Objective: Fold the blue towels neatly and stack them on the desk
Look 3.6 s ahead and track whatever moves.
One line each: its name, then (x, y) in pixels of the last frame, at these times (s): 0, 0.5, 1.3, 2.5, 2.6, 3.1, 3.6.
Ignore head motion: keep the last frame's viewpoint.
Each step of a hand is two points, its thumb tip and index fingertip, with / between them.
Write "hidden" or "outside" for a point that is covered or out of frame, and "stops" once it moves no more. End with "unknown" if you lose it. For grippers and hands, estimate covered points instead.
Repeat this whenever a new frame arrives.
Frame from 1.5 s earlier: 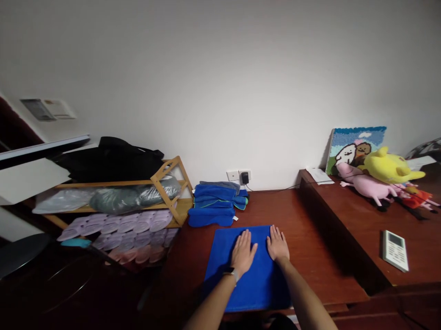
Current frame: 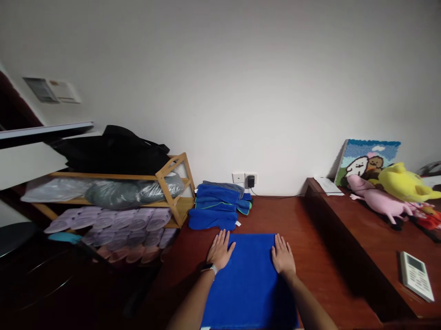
left hand: (234, 243)/(229, 231) (234, 243)/(229, 229) (246, 260)/(241, 242) (226, 258)/(220, 242) (226, 257)/(220, 241) (275, 268)/(271, 250) (254, 270)/(249, 250)
right hand: (273, 247)/(276, 236) (273, 246)/(276, 235) (274, 246)/(277, 235) (275, 261)/(279, 248) stops

